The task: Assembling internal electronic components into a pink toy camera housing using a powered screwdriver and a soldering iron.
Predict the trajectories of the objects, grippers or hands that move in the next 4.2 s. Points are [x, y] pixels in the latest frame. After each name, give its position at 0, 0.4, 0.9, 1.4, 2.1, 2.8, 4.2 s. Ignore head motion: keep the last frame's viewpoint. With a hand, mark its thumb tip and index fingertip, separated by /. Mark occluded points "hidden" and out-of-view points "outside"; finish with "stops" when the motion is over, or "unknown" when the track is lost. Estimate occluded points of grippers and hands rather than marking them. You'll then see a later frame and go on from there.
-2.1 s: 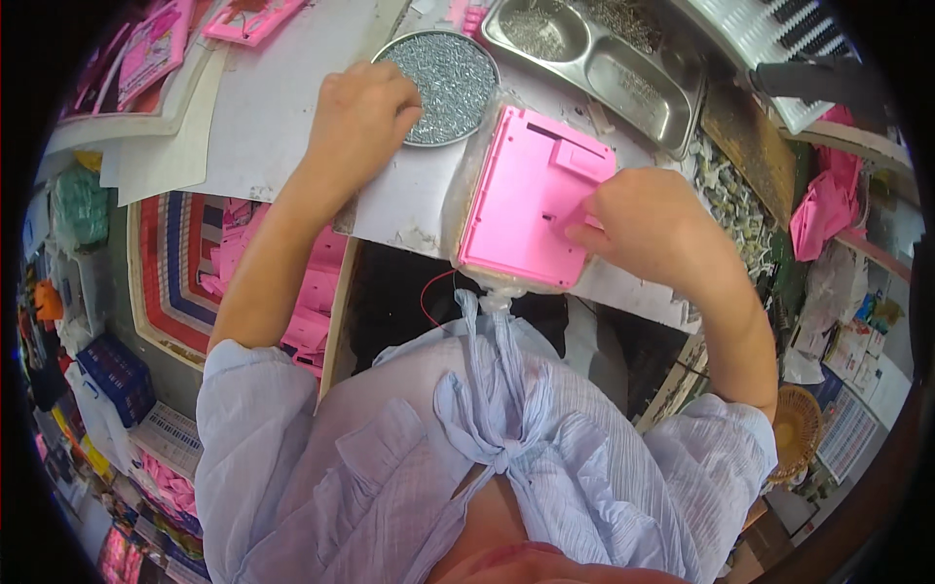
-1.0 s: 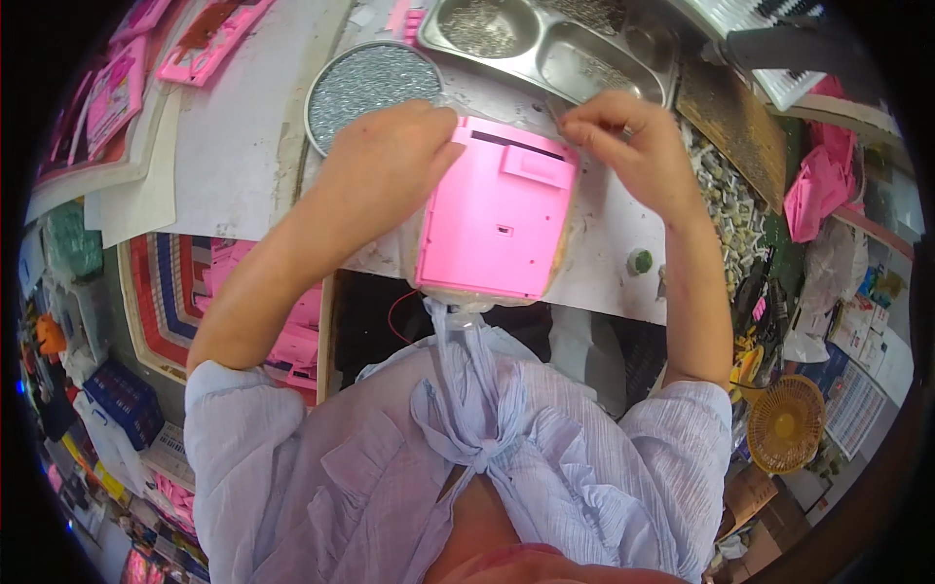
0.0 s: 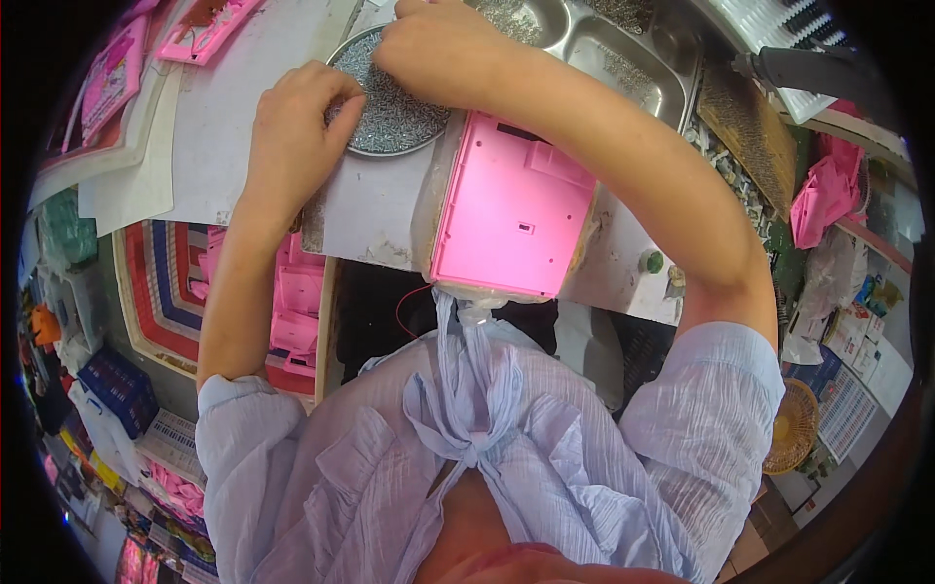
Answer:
grey powered screwdriver: [818, 72] [818, 72] hidden hidden hidden [773, 385] [700, 403]
left hand: [358, 101]/[353, 95] [376, 137]/[372, 130] [534, 272]/[546, 260] [516, 255]/[525, 238] [354, 97]/[336, 100] [539, 279]/[536, 269] [504, 259]/[498, 250]
right hand: [401, 68]/[407, 64] [379, 51]/[386, 50] [617, 219]/[616, 207] [577, 231]/[579, 223] [763, 150]/[776, 128] [751, 436]/[762, 350] [610, 399]/[635, 351]

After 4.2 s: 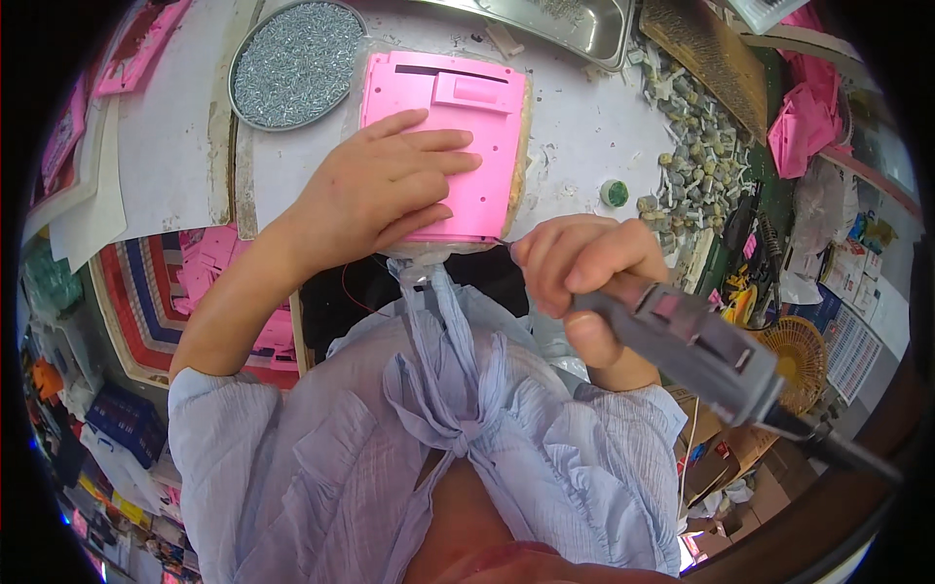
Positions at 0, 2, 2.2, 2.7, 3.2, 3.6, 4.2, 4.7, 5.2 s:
grey powered screwdriver: [672, 336] [720, 7] outside outside outside outside hidden [46, 270] [168, 228]
left hand: [436, 208]/[425, 198] [444, 206]/[444, 191] [419, 191]/[424, 168] [316, 85]/[303, 71] [310, 81]/[297, 79] [312, 72]/[295, 75] [353, 168]/[339, 153] [356, 183]/[344, 169] [310, 180]/[310, 187]
right hand: [557, 343]/[582, 281] [803, 251]/[753, 108] [678, 331]/[630, 110] outside outside [325, 40]/[382, 18] [253, 250]/[273, 21] [395, 408]/[302, 78] [272, 245]/[319, 128]

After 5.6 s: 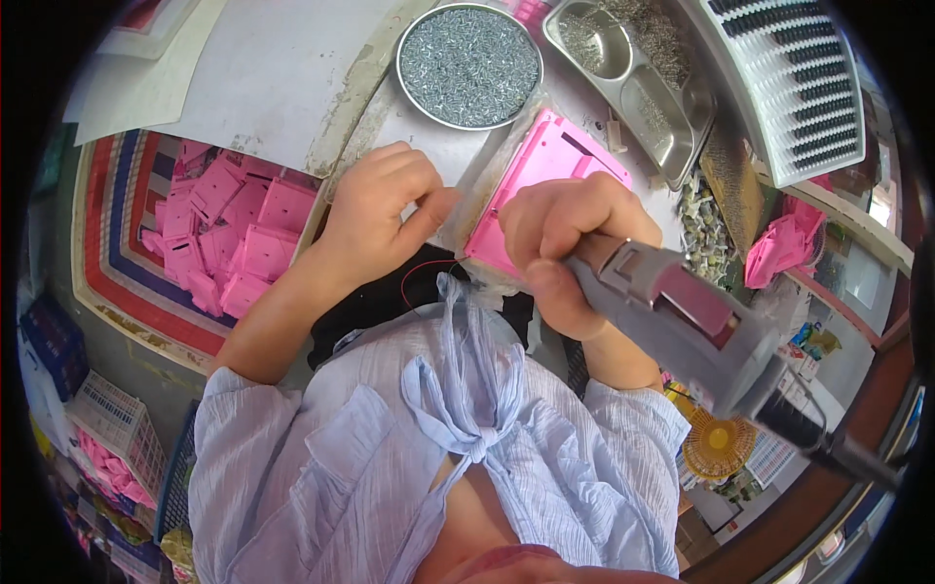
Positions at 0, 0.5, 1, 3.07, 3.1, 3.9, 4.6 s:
closed pink toy housing: [541, 182] [541, 182] [541, 182] [545, 209] [543, 210] hidden hidden
grey powered screwdriver: [665, 314] [694, 288] [720, 339] [743, 361] [743, 361] [783, 318] [823, 186]
open pink housing with circuit board: outside outside outside outside outside outside [512, 104]
left hand: [451, 194]/[422, 200] [467, 209]/[463, 196] [478, 232]/[480, 218] [568, 186]/[585, 163] [572, 182]/[589, 158] [196, 177]/[179, 171] [475, 219]/[493, 209]
right hand: [516, 267]/[561, 237] [550, 268]/[578, 229] [622, 344]/[628, 274] [720, 350]/[716, 310] [730, 355]/[729, 320] [763, 309]/[760, 276] [583, 154]/[526, 120]

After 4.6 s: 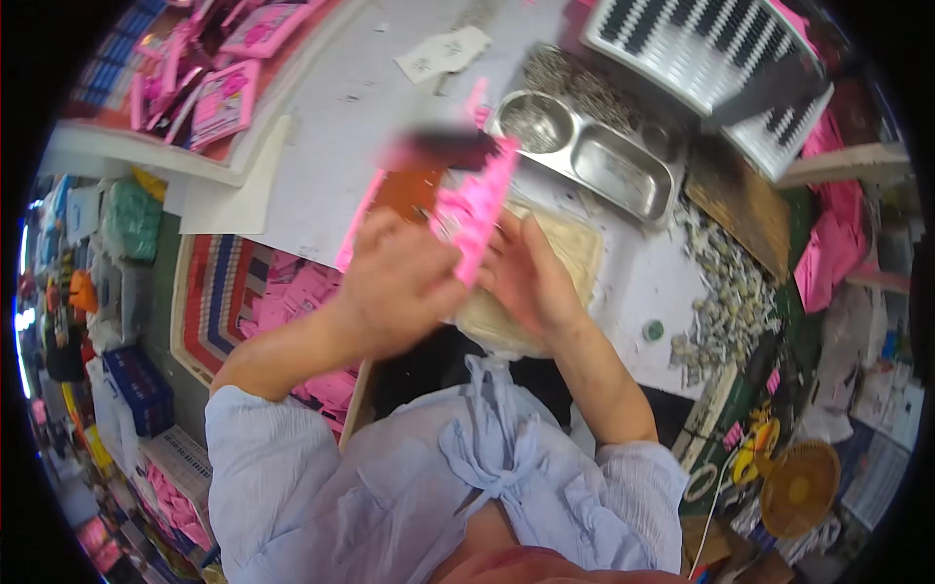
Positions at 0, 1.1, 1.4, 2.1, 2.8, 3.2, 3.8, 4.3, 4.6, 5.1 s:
open pink housing with circuit board: [431, 204] [531, 275] stops
small round black speaker: hidden hidden hidden hidden hidden hidden [652, 235] [538, 318] stops
left hand: [440, 290]/[444, 279] [512, 352]/[539, 312] [522, 358]/[546, 345] [461, 369]/[453, 364] [462, 337]/[465, 326] [462, 341]/[463, 329] [457, 337]/[461, 325] [459, 333]/[464, 320] [454, 332]/[462, 323] [580, 207]/[584, 199]
right hand: [526, 223]/[482, 211] [543, 374]/[524, 354] [551, 400]/[540, 384] [480, 337]/[483, 322] [734, 171]/[739, 164] [690, 32]/[693, 22] [678, 229]/[682, 214] [540, 331]/[546, 321] [676, 273]/[676, 252] [699, 262]/[710, 258]

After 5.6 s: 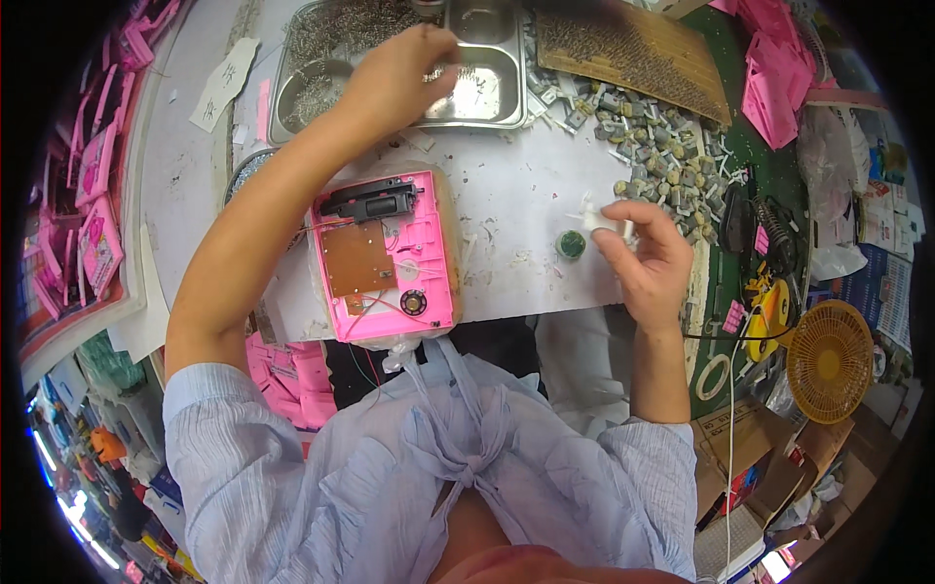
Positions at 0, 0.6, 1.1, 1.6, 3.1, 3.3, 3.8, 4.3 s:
white plastic latch: [599, 222] [441, 307] [520, 308] [454, 277] [420, 270] stops
small silver motor with white arm: hidden hidden hidden hidden [580, 177] [475, 228] [619, 246] [609, 278]
left hand: [452, 75]/[450, 63] [388, 297]/[406, 297] [423, 289]/[426, 275] [382, 263]/[377, 254] [406, 251]/[399, 235] [480, 239]/[461, 240] [627, 212]/[591, 239] [623, 81]/[624, 75]
right hand: [593, 235]/[600, 216] [459, 327]/[437, 301] [527, 321]/[518, 294] [476, 286]/[470, 260] [579, 194]/[584, 167] [479, 259]/[480, 210] [610, 258]/[627, 252] [619, 294]/[616, 254]

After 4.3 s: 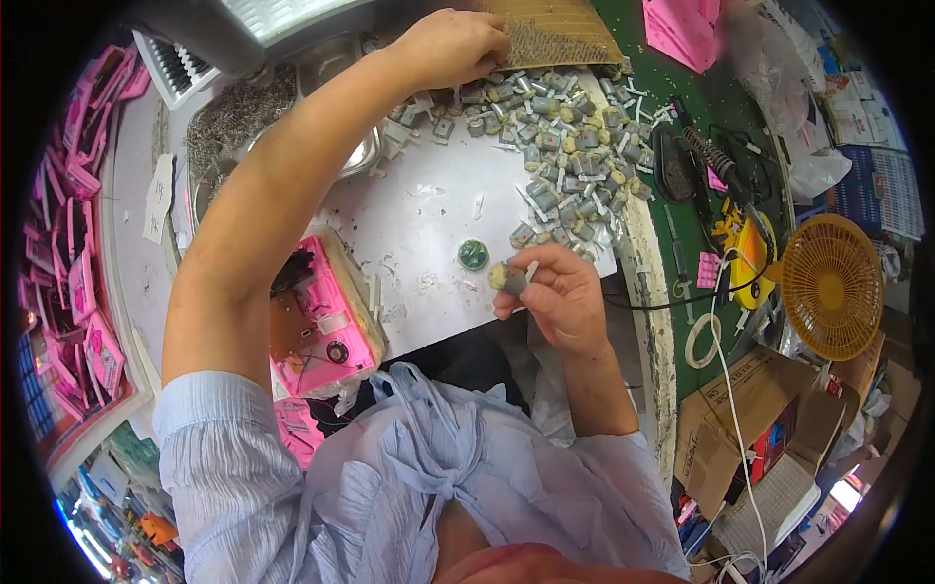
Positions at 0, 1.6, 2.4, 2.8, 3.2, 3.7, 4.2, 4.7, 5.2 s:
small silver motor with white arm: [510, 279] [510, 239] [396, 334] [364, 346] [359, 357] [351, 372] [353, 366] [333, 285] [338, 281]
left hand: [488, 65]/[488, 58] [350, 386]/[349, 380] [368, 371]/[361, 356] [362, 372]/[347, 351] [353, 371]/[340, 360] [348, 379]/[330, 375] [348, 376]/[329, 367] [289, 323]/[272, 311] [296, 332]/[286, 329]
right hand: [525, 293]/[512, 251] [515, 256]/[524, 252] [407, 346]/[392, 300] [372, 362]/[355, 322] [377, 359]/[348, 345] [368, 374]/[346, 372] [371, 369]/[349, 365] [346, 294]/[331, 277] [347, 289]/[336, 268]

